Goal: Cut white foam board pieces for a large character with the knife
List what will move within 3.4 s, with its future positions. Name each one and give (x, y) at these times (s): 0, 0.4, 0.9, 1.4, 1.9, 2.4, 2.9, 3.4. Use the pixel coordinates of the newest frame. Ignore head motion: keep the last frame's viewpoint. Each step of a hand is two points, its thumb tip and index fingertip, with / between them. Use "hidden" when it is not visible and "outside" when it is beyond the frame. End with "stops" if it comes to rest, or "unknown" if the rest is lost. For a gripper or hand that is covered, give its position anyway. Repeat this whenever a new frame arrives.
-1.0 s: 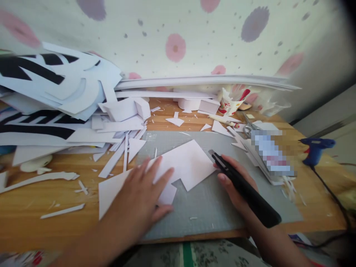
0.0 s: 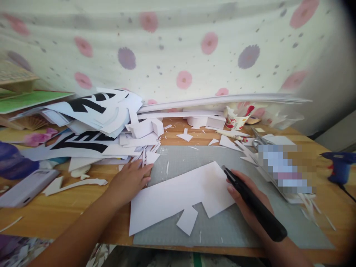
bunch of white foam scrap strips: (144, 157) (144, 157) (145, 150) (147, 153) (145, 152) (103, 187) hidden hidden
thin straight white foam strip: (100, 209) (100, 209) (100, 209) (100, 209) (100, 209) (100, 209) (100, 209) (92, 217)
left hand: (146, 176)/(150, 166) (128, 175)/(132, 174) (148, 162)/(146, 157) (152, 162)/(148, 156) (148, 163)/(148, 155) (91, 207)/(107, 186) (15, 242)/(37, 222) (100, 206)/(102, 198)

